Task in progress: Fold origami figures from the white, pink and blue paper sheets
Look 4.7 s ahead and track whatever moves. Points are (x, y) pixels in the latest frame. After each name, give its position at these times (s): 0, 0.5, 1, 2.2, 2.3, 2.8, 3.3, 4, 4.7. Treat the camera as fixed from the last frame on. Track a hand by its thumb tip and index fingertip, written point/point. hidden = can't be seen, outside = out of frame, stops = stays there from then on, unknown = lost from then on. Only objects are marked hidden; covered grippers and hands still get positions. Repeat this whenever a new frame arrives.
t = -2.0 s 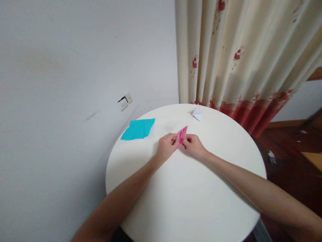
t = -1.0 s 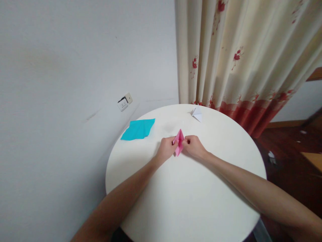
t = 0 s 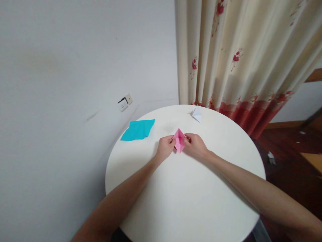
pink origami paper: (180, 141) (181, 142) (181, 142) (180, 143) (180, 144) (180, 146) (179, 150) (179, 150) (177, 147)
left hand: (176, 139)/(178, 143) (181, 143)/(182, 143) (178, 140)/(182, 135) (181, 140)/(180, 141) (181, 140)/(180, 143) (180, 138)/(180, 139) (181, 139)/(180, 142) (181, 139)/(181, 141) (177, 137)/(177, 138)

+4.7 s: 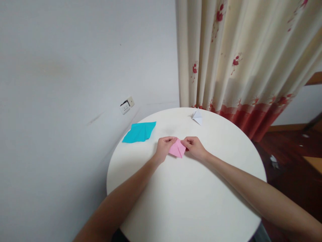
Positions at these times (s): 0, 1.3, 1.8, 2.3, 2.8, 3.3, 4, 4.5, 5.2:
pink origami paper: (178, 149) (178, 142) (182, 140) (181, 144) (179, 144) (180, 140) (183, 143) (183, 149) (184, 148)
left hand: (178, 139)/(178, 140) (176, 137)/(175, 136) (178, 140)/(177, 140) (181, 144)/(180, 143) (179, 142)/(177, 139) (179, 140)/(172, 131) (180, 142)/(177, 133) (181, 145)/(182, 135) (182, 142)/(182, 147)
right hand: (181, 141)/(185, 148) (181, 142)/(183, 145) (185, 137)/(185, 139) (183, 141)/(183, 143) (180, 147)/(182, 148) (183, 142)/(185, 143) stops

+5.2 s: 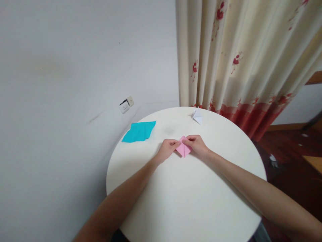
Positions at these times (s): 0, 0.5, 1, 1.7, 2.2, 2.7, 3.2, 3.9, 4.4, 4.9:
pink origami paper: (184, 148) (184, 146) (184, 144) (186, 140) (184, 144) (180, 141) (180, 138) stops
left hand: (182, 142)/(182, 146) (182, 142)/(180, 147) (182, 142)/(183, 149) (186, 148)/(185, 153) (183, 142)/(184, 143) (179, 139)/(176, 134) (178, 138)/(177, 135) (174, 136)/(177, 132) (172, 137)/(176, 132) (174, 136)/(178, 135)
right hand: (182, 140)/(184, 143) (184, 138)/(185, 142) (185, 136)/(185, 140) (189, 133)/(190, 138) (185, 137)/(185, 140) (184, 138)/(183, 138) (187, 136)/(184, 135) (189, 137)/(184, 132) (188, 137)/(184, 132) (187, 135)/(184, 136)

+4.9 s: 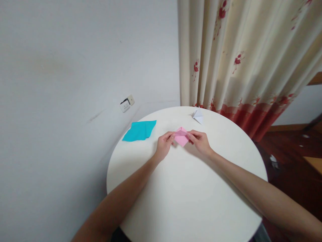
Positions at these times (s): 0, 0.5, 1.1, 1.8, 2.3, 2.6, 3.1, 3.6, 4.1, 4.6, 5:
pink origami paper: (182, 136) (182, 137) (182, 138) (182, 138) (181, 138) (181, 136) (180, 137) (183, 141) (183, 145) stops
left hand: (175, 135)/(178, 135) (176, 136)/(177, 134) (177, 137)/(178, 135) (178, 137)/(179, 134) (178, 137)/(179, 134) (180, 140)/(178, 133) (179, 138)/(179, 136) (181, 140)/(181, 142) (184, 142)/(184, 145) stops
right hand: (188, 135)/(184, 135) (187, 135)/(186, 136) (188, 135)/(185, 135) (187, 135)/(184, 133) (186, 138)/(183, 132) (186, 138)/(183, 132) (185, 137)/(184, 135) (186, 137)/(186, 138) (184, 138)/(186, 143) stops

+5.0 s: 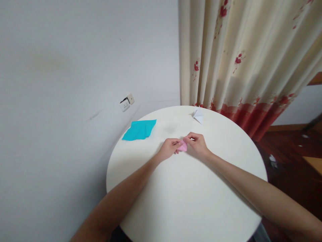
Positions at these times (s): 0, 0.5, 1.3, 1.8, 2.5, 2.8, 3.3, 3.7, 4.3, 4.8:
pink origami paper: (183, 145) (183, 146) (183, 146) (182, 144) (186, 140) (188, 138) (185, 142) (180, 137) (183, 139) (183, 138)
right hand: (185, 138)/(186, 142) (184, 137)/(186, 142) (184, 137)/(187, 145) (188, 132)/(186, 138) (187, 134)/(190, 141) (190, 132)/(193, 139) (184, 138)/(186, 143) (182, 140)/(185, 146) (186, 136)/(188, 142) (185, 136)/(187, 142)

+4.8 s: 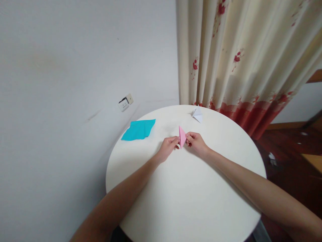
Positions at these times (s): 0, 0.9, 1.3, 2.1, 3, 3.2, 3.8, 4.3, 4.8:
pink origami paper: (182, 137) (182, 139) (182, 140) (181, 137) (181, 146) (181, 144) (182, 142) (180, 143) (181, 147)
left hand: (181, 138)/(183, 145) (182, 143)/(185, 142) (180, 139)/(181, 135) (182, 140)/(179, 133) (183, 140)/(181, 146) (184, 141)/(183, 143) (185, 143)/(184, 145) (183, 140)/(182, 145) (182, 140)/(181, 141)
right hand: (185, 134)/(187, 141) (180, 140)/(185, 142) (184, 139)/(184, 137) (182, 138)/(181, 136) (181, 138)/(184, 144) (183, 137)/(185, 142) (184, 136)/(185, 140) (181, 138)/(182, 142) (181, 141)/(183, 146)

